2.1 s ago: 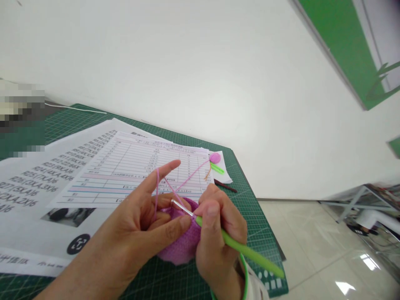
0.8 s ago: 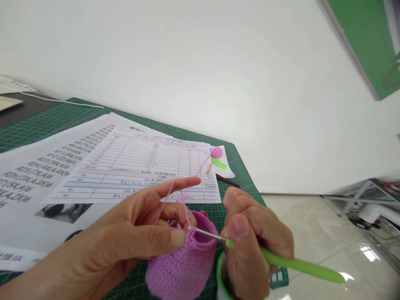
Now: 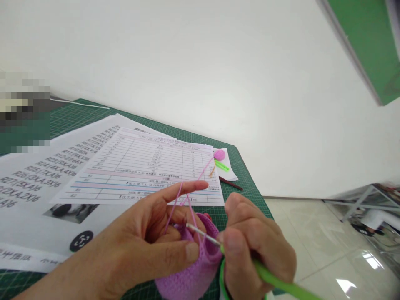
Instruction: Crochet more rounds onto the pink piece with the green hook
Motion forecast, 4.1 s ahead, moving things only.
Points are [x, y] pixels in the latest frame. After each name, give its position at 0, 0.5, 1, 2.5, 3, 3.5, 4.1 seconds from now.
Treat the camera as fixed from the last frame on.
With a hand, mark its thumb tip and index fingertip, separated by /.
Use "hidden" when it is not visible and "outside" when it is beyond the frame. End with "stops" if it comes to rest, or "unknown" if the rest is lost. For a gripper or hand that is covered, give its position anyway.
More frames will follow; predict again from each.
pink crocheted piece: [189, 262] [190, 240] [207, 222] hidden hidden [244, 202] [200, 256]
green-handled crochet hook: [253, 265] [252, 254] [260, 256] hidden hidden [272, 187] [232, 212]
pink yarn strand: [181, 187] [167, 178] [174, 188] hidden [137, 164] stops
left hand: [202, 244]/[203, 185] [199, 225]/[189, 171] [188, 203]/[188, 192] unknown
right hand: [233, 220]/[233, 259] [240, 220]/[209, 227] [260, 223]/[227, 211] unknown

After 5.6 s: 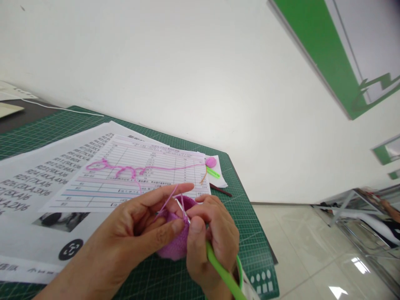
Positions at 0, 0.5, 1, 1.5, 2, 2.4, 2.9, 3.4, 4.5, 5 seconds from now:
pink crocheted piece: [177, 235] [184, 236] [183, 235] [181, 246] [181, 247] [173, 250] [178, 233] hidden [177, 243] [178, 241]
green-handled crochet hook: [212, 257] [218, 261] [222, 253] [228, 244] [215, 249] [228, 247] [229, 253] [201, 253] [227, 256] [214, 251]
pink yarn strand: [141, 182] [130, 179] [128, 179] [129, 179] [127, 179] [129, 178] [127, 177] hidden [129, 175] [126, 177]
left hand: [182, 221]/[187, 188] [184, 224]/[189, 192] [186, 218]/[187, 185] [183, 226]/[186, 188] [178, 225]/[182, 191] [177, 214]/[184, 185] [179, 229]/[184, 194] unknown
right hand: [196, 220]/[185, 226] [207, 226]/[191, 235] [210, 233]/[192, 224] [206, 217]/[191, 230] [209, 232]/[192, 231] [207, 234]/[183, 245] [197, 228]/[191, 250] [192, 216]/[186, 227] [213, 228]/[197, 245] [201, 217]/[201, 251]

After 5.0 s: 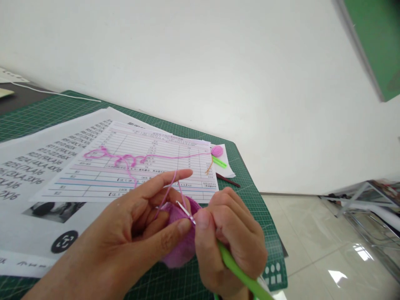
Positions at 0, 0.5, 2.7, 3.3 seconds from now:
pink crocheted piece: [180, 238] [179, 211] [184, 249] [186, 258]
green-handled crochet hook: [225, 254] [206, 256] [231, 260] [250, 257]
left hand: [191, 218]/[188, 172] [186, 207]/[182, 173] [185, 234]/[171, 165] [187, 238]/[181, 173]
right hand: [208, 212]/[207, 251] [196, 217]/[189, 226] [214, 235]/[195, 227] [227, 239]/[204, 252]

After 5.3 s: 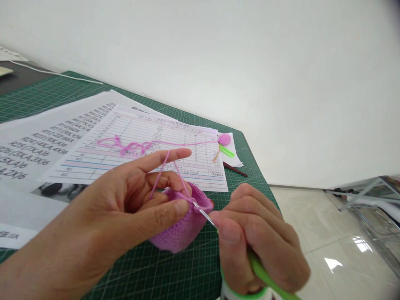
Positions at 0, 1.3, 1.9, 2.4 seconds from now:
pink crocheted piece: [180, 223] [183, 199] [185, 244] [190, 258]
green-handled crochet hook: [253, 261] [221, 245] [248, 260] [286, 244]
left hand: [181, 206]/[182, 156] [196, 206]/[182, 155] [189, 223]/[195, 171] [194, 235]/[203, 178]
right hand: [221, 218]/[214, 237] [206, 191]/[204, 225] [223, 233]/[200, 217] [270, 213]/[237, 245]

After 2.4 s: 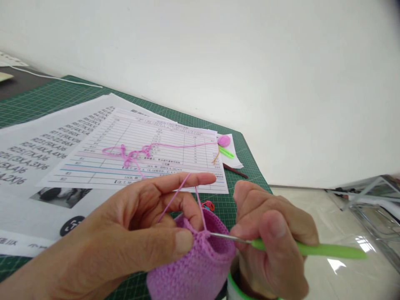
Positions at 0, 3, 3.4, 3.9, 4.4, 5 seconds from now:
pink crocheted piece: [191, 262] [214, 223] [213, 238] [209, 244] [211, 248] [199, 243]
green-handled crochet hook: [288, 247] [262, 208] [261, 215] [256, 218] [274, 236] [280, 235]
pink yarn strand: [132, 155] [162, 146] [164, 143] [166, 147] [173, 145] [172, 145]
left hand: [195, 239]/[204, 181] [193, 188]/[177, 140] [218, 205]/[180, 127] [208, 210]/[181, 141] [214, 211]/[184, 149] [204, 208]/[186, 153]
right hand: [271, 217]/[239, 249] [226, 173]/[214, 202] [227, 179]/[217, 216] [198, 211]/[208, 218] [222, 194]/[222, 227] [237, 190]/[225, 226]

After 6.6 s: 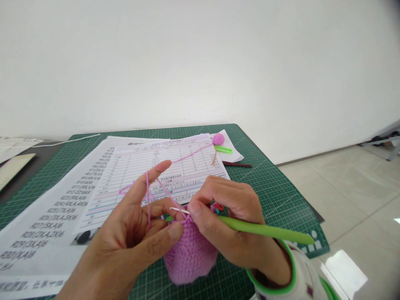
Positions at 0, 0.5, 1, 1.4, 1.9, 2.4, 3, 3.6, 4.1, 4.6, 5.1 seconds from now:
pink crocheted piece: [191, 248] [187, 253] [188, 257] [184, 245] [183, 227] [184, 233] [185, 237] [192, 255] [187, 221] [191, 232] [195, 237]
green-handled crochet hook: [242, 226] [237, 254] [254, 226] [262, 231] [235, 257] [225, 259] [263, 254] [249, 241] [225, 254] [230, 254] [226, 255]
left hand: [182, 225]/[164, 168] [183, 223]/[167, 169] [188, 231]/[170, 171] [193, 225]/[169, 170] [196, 220]/[171, 171] [182, 215]/[168, 173] [184, 210]/[167, 171] [187, 220]/[176, 175] [204, 218]/[165, 168] [200, 219]/[172, 170] [192, 223]/[180, 172]
right hand: [188, 206]/[202, 227] [200, 211]/[196, 230] [202, 226]/[198, 239] [204, 219]/[197, 238] [180, 216]/[192, 232] [173, 254]/[182, 236] [205, 228]/[212, 258] [194, 219]/[197, 229] [192, 206]/[202, 234] [203, 214]/[209, 247] [200, 257]/[206, 240]

